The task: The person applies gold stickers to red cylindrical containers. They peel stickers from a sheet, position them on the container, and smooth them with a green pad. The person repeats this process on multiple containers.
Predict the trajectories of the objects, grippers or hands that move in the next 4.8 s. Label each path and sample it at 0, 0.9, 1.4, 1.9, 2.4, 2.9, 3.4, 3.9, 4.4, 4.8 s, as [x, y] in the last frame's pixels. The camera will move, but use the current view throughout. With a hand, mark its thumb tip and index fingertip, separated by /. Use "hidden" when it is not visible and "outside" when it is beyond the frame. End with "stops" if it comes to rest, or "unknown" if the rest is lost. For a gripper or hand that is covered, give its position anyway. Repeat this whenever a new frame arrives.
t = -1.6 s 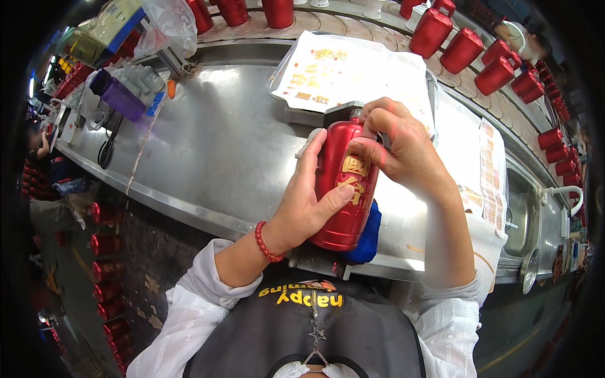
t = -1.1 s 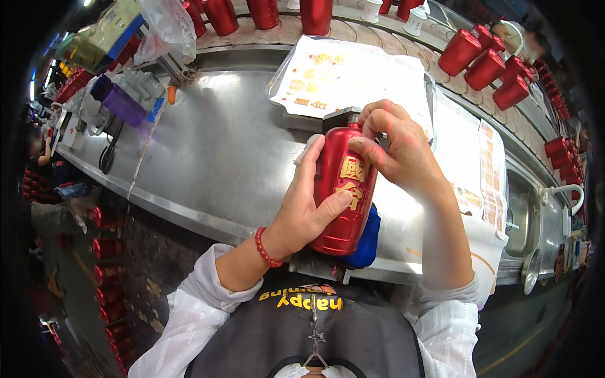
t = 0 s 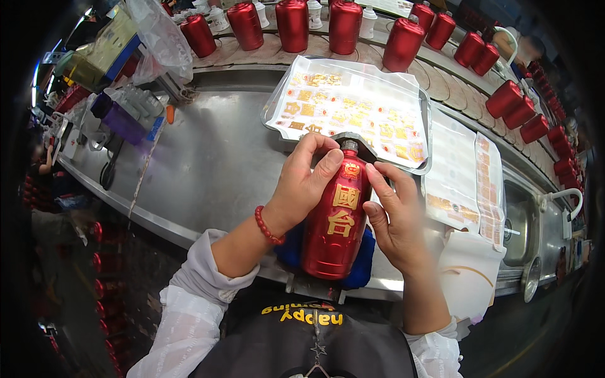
gold character sticker: [344, 201] [343, 205] [344, 206] [343, 203] [343, 203] [343, 203] [344, 204] [354, 209] [469, 160] [461, 148]
dark green smoothing pad: hidden [382, 197] [416, 178] [397, 181] [392, 194] [388, 190] [397, 184] [396, 200] [392, 196] [389, 193]
left hand: [340, 158]/[336, 149] [344, 168]/[338, 150] [344, 210]/[358, 173] [330, 163]/[333, 157] [329, 160]/[332, 157] [324, 162]/[329, 154] [347, 169]/[348, 164] [337, 183]/[334, 152] [339, 190]/[325, 152] [327, 180]/[328, 156]
right hand: [362, 204]/[365, 170] [354, 217]/[351, 185] [405, 183]/[408, 154] [393, 165]/[390, 162] [389, 183]/[381, 176] [384, 176]/[379, 169] [395, 170]/[386, 157] [375, 196]/[382, 189] [468, 147]/[471, 147] [462, 142]/[467, 143]

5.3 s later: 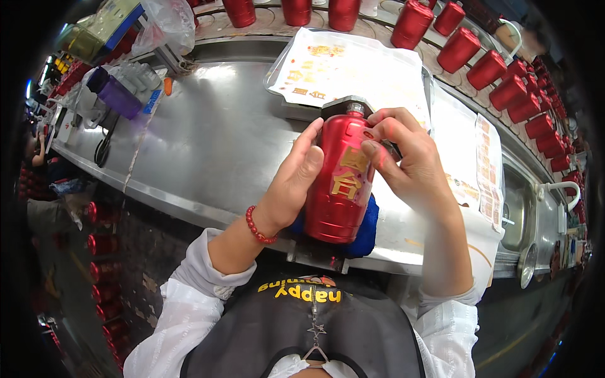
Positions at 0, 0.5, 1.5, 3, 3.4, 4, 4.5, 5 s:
left hand: [318, 147]/[324, 123] [335, 174]/[320, 129] [340, 177]/[320, 131] [353, 129]/[340, 119] [352, 127]/[341, 119] [351, 129]/[341, 119] [346, 125]/[341, 115] [345, 151]/[359, 124]
right hand: [368, 145]/[377, 143] [360, 142]/[373, 140] [359, 139]/[371, 140] [382, 160]/[371, 132] [377, 172]/[366, 138] [375, 180]/[363, 142] [377, 171]/[361, 144] [389, 167]/[389, 134]

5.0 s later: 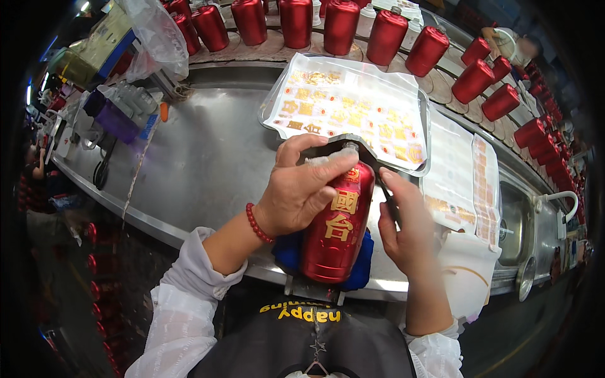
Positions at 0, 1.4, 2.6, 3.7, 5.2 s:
dark green smoothing pad: [389, 200] [374, 224] [371, 225] [375, 226] [385, 192]
left hand: [340, 196]/[354, 165] [321, 247]/[340, 204] [337, 175]/[335, 149] [332, 203]/[325, 158] [323, 169]/[333, 154]
right hand: [384, 204]/[385, 174] [379, 207]/[372, 206] [377, 209]/[370, 207] [383, 211]/[375, 209] [379, 176]/[376, 163]

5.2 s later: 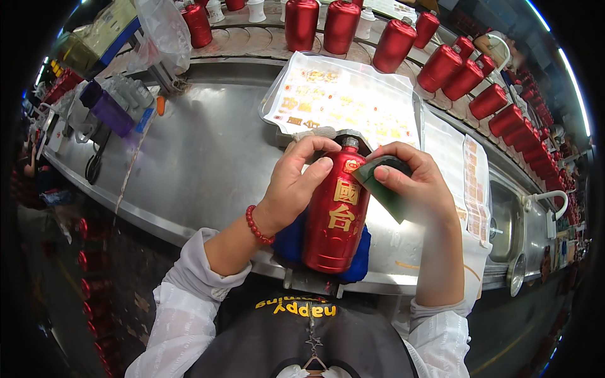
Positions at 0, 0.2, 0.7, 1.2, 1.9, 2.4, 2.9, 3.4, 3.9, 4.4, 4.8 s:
red metallic bottle: [336, 210] [336, 209] [343, 206] [343, 206] [343, 206] [343, 206] [343, 206] [337, 209] [183, 145] [189, 146] [189, 146]
red metallic bottle: hidden hidden hidden hidden hidden [356, 52] [356, 52] [356, 52] [429, 51] [450, 194] [340, 236]
gold character sticker: [345, 198] [345, 198] [345, 199] [368, 226] hidden hidden hidden hidden hidden hidden hidden
dark green smoothing pad: [384, 185] [386, 179] [400, 194] hidden hidden hidden hidden hidden hidden [505, 127] [385, 225]
left hand: [324, 163]/[333, 149] [329, 162]/[338, 148] [357, 163]/[355, 155] [366, 225]/[364, 222] [376, 290]/[384, 277] [287, 217]/[296, 205] [288, 217]/[290, 204] [343, 189]/[331, 167] [181, 153]/[144, 125] [205, 162]/[140, 133] [348, 195]/[362, 187]
right hand: [378, 169]/[375, 158] [374, 169]/[371, 158] [397, 178]/[392, 169] [363, 235]/[367, 223] [464, 319]/[463, 322] [512, 255]/[512, 244] [398, 109]/[388, 102] [411, 32]/[416, 21] [443, 43]/[451, 46] [530, 151]/[518, 149] [393, 176]/[369, 168]

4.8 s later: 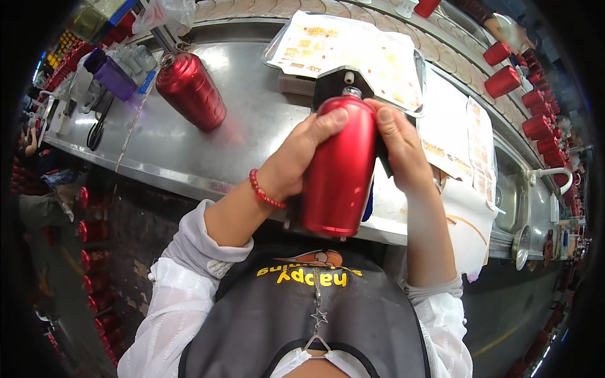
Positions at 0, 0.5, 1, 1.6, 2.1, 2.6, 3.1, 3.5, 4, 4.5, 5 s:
red metallic bottle: [338, 165] [334, 150] [330, 158] [342, 152] [338, 172] [339, 162] [334, 145] [333, 144] [331, 144] stops
gold character sticker: hidden hidden hidden hidden [390, 59] [391, 71] [393, 116] [346, 126] stops
dark green smoothing pad: [384, 154] hidden hidden hidden hidden hidden [444, 115] [382, 103] [374, 100] stops
left hand: [343, 111]/[359, 116] [328, 93]/[351, 105] [318, 94]/[343, 105] [344, 147]/[322, 90] [324, 151]/[314, 101] [332, 199]/[322, 113] [328, 205]/[308, 121] [326, 205]/[310, 123] [319, 112]/[316, 91] [332, 125]/[316, 95] [333, 130]/[312, 96]
right hand: [387, 100]/[365, 101] [367, 98]/[357, 94] [361, 101]/[354, 100] [405, 73]/[393, 65] [388, 45]/[392, 40] [399, 30]/[405, 29] [412, 110]/[423, 110] [356, 101]/[367, 103] [351, 96]/[362, 98] stops

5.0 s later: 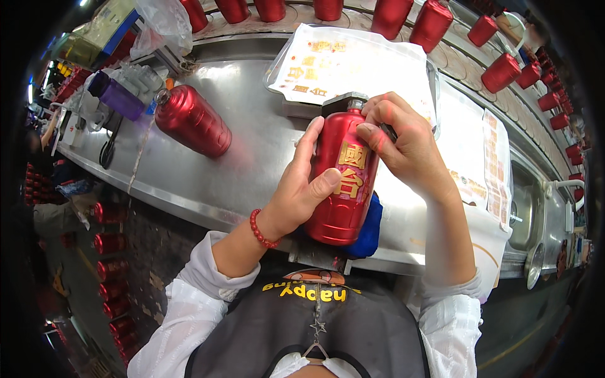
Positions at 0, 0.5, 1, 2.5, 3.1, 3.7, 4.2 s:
dark green smoothing pad: [388, 132] [388, 132] [389, 133] hidden hidden hidden [382, 160]
left hand: [341, 174]/[321, 124] [347, 182]/[321, 126] [346, 182]/[322, 125] [349, 122]/[343, 113] [346, 118]/[343, 117] [340, 137]/[345, 114] [347, 132]/[361, 109]
right hand: [363, 128]/[375, 129] [361, 130]/[376, 129] [362, 129]/[376, 130] [370, 131]/[370, 123] [368, 129]/[370, 127] [374, 128]/[369, 129] [378, 130]/[369, 128]

